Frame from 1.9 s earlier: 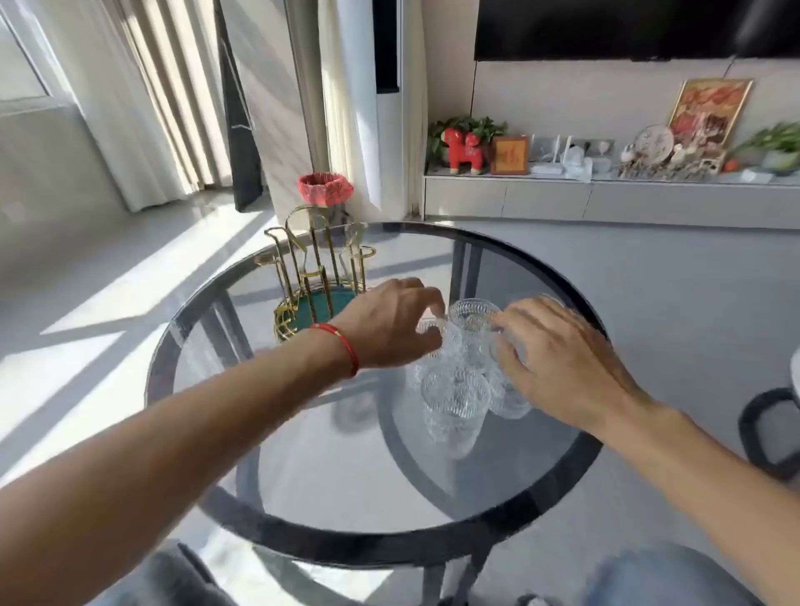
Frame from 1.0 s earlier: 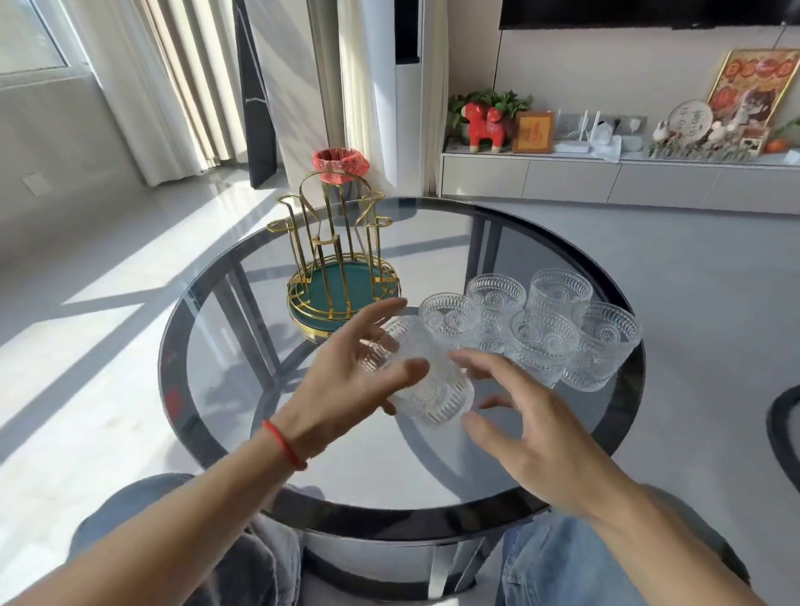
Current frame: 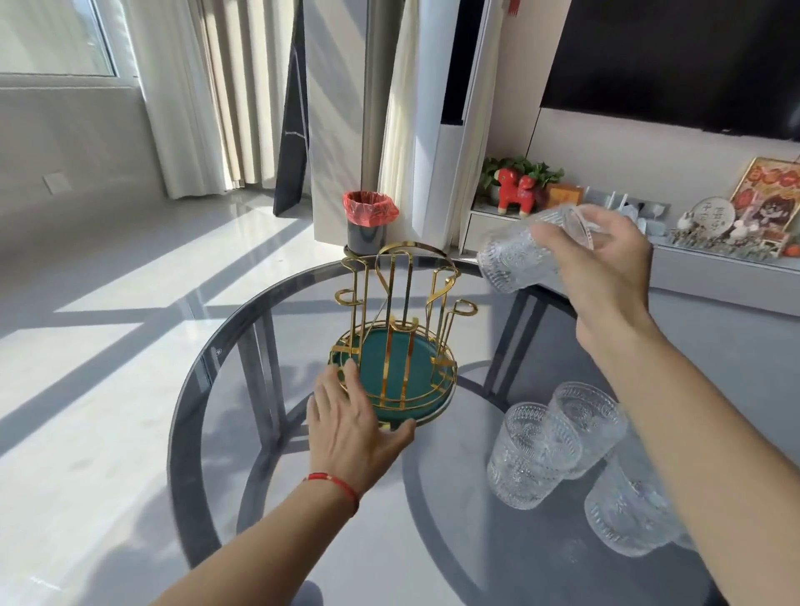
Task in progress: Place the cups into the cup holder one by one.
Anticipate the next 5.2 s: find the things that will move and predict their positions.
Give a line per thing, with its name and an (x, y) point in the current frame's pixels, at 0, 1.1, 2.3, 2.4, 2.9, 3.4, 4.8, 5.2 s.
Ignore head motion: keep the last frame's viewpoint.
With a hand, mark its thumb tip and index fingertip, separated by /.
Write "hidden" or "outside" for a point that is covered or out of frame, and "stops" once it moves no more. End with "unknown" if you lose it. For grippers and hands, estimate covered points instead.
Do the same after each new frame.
clear ribbed glass cup: (532, 250) (401, 282) stops
clear ribbed glass cup: (531, 455) (531, 455) (528, 456) (525, 459) (507, 441) (465, 404) (350, 233) (354, 276)
left hand: (414, 415)/(351, 360) (412, 407)/(347, 356) (403, 426)/(355, 363) (404, 428)/(359, 363) (493, 492)/(493, 404) (495, 413)/(432, 367) (401, 430)/(413, 374) (405, 430)/(411, 378)
right hand: (535, 219)/(570, 206) (404, 271)/(384, 254) (515, 475)/(513, 388) (510, 483)/(508, 391) (502, 476)/(525, 364) (513, 405)/(488, 382) (330, 222)/(365, 196) (331, 272)/(354, 227)

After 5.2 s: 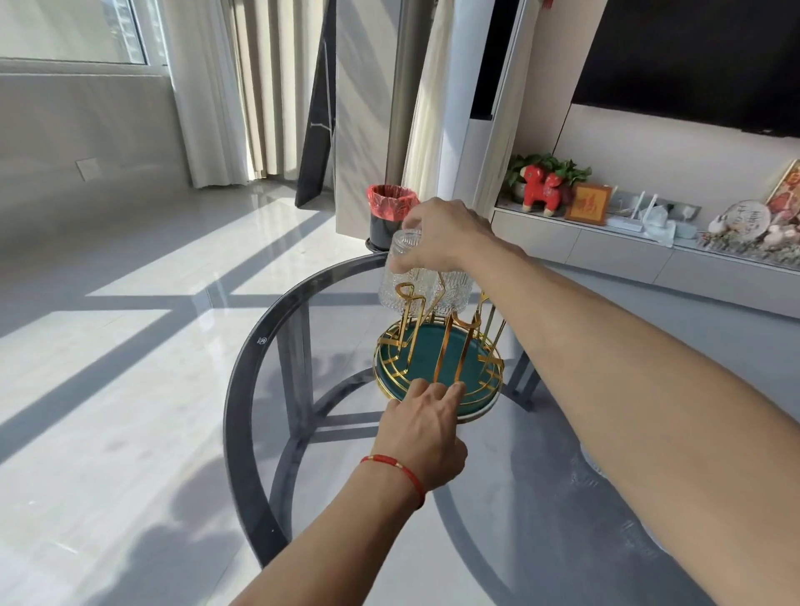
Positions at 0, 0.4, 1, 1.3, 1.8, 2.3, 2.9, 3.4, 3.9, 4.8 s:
clear ribbed glass cup: (715, 527) (715, 527) (715, 527) (717, 522) (719, 513) (657, 501) (575, 397) (622, 336) (544, 253) (501, 296)
left hand: (456, 426)/(461, 375) (456, 424)/(459, 379) (517, 428)/(517, 413) (566, 493)/(573, 456) (577, 505)/(586, 468) (664, 561)/(622, 435) (574, 408)/(530, 361) (495, 432)/(485, 399) (482, 431)/(483, 393) (481, 419)/(481, 394)
right hand: (386, 266)/(407, 221) (393, 277)/(397, 233) (531, 388)/(534, 338) (653, 463)/(657, 425) (684, 506)/(717, 452) (618, 534)/(650, 435) (590, 393)/(575, 378) (626, 322)/(667, 296) (534, 242)/(559, 214) (503, 300)/(503, 254)

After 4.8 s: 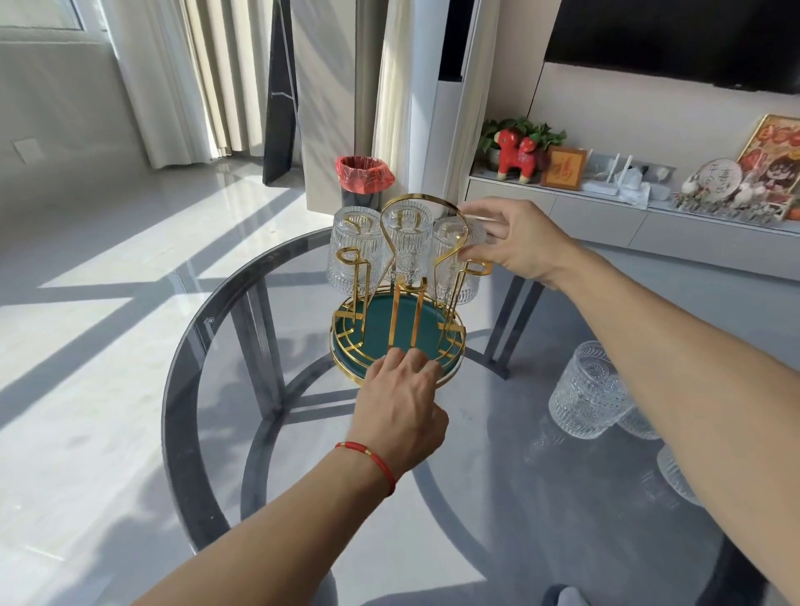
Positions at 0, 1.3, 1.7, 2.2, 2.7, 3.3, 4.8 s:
clear ribbed glass cup: (590, 391) (563, 389) (483, 386) (500, 341) (364, 237) (347, 291) (359, 290)
clear ribbed glass cup: (679, 474) (679, 474) (679, 474) (679, 474) (679, 474) (679, 474) (778, 492)
left hand: (438, 388)/(440, 363) (506, 435)/(493, 372) (516, 415)/(458, 335) (431, 410)/(421, 353) (409, 401)/(426, 360) (403, 401)/(429, 365) (597, 497)/(599, 441)
right hand: (459, 263)/(459, 214) (542, 411)/(547, 337) (498, 389)/(497, 335) (517, 346)/(535, 294) (347, 221)/(379, 165) (333, 274)/(372, 229) (724, 492)/(754, 386)

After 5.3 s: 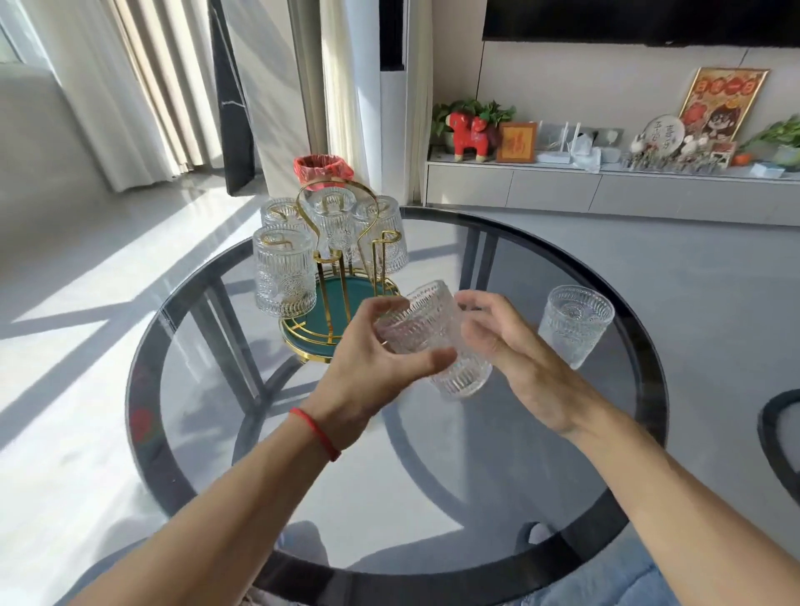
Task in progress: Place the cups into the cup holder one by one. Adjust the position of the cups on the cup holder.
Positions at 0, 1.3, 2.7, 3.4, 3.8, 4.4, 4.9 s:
clear ribbed glass cup: (436, 340) (385, 255) (385, 265) stops
clear ribbed glass cup: (572, 325) (572, 325) (568, 327) (433, 337) (390, 259) (329, 256) (331, 285)
left hand: (455, 359)/(410, 303) (370, 376)/(370, 336) (415, 368)/(432, 345) (418, 332)/(397, 309) (350, 365)/(353, 325) (363, 392)/(369, 347) (362, 392)/(366, 359)
right hand: (464, 327)/(451, 299) (368, 253)/(399, 211) (546, 339)/(579, 307) (447, 328)/(439, 305) (386, 261)/(409, 203) (304, 249)/(331, 196) (302, 273)/(329, 238)

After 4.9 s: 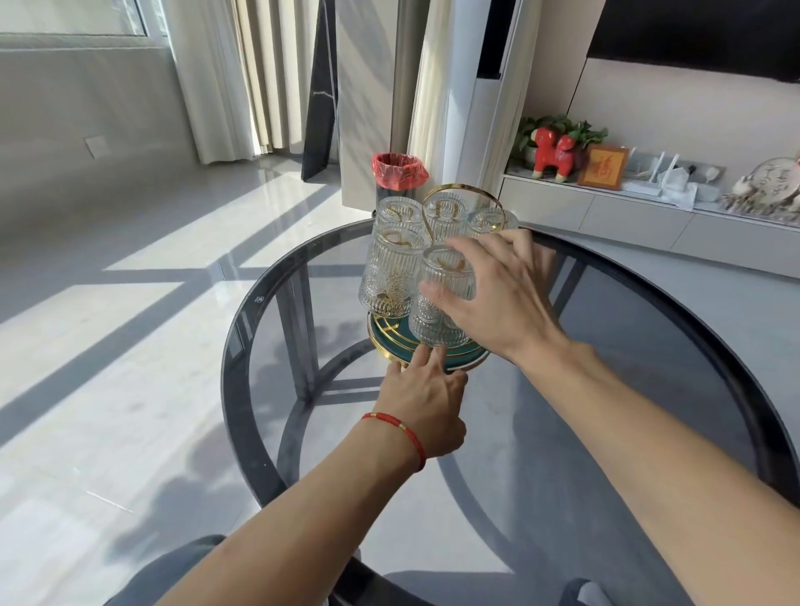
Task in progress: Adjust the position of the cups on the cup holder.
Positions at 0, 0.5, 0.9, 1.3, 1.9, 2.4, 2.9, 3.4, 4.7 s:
left hand: (453, 411)/(457, 375) (466, 406)/(466, 355) (465, 412)/(468, 375) (461, 411)/(462, 375) (461, 409)/(461, 375) (462, 408)/(462, 374) (457, 409)/(459, 375) stops
right hand: (425, 279)/(448, 245) (564, 279)/(554, 257) (504, 289)/(500, 256) (505, 292)/(521, 261) (511, 284)/(514, 254) (526, 273)/(514, 252) (550, 232)/(524, 233) (482, 212)/(487, 224) (498, 204)/(508, 220)

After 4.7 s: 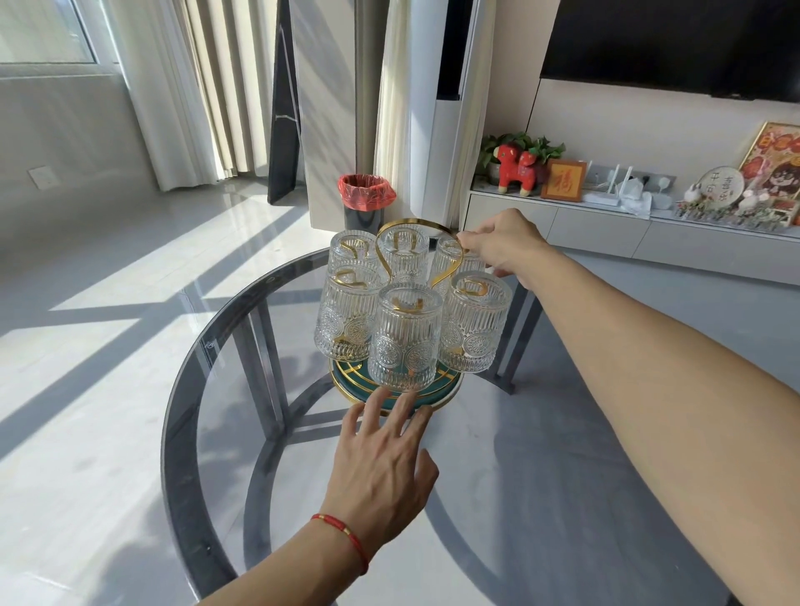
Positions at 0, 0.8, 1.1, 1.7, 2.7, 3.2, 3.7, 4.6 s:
right hand: (458, 232)/(469, 248) (474, 215)/(480, 235) (419, 155)/(402, 214) (389, 168)/(388, 240) (386, 177)/(386, 230) (384, 179)/(388, 230) (380, 176)/(385, 225) (340, 219)/(354, 243)

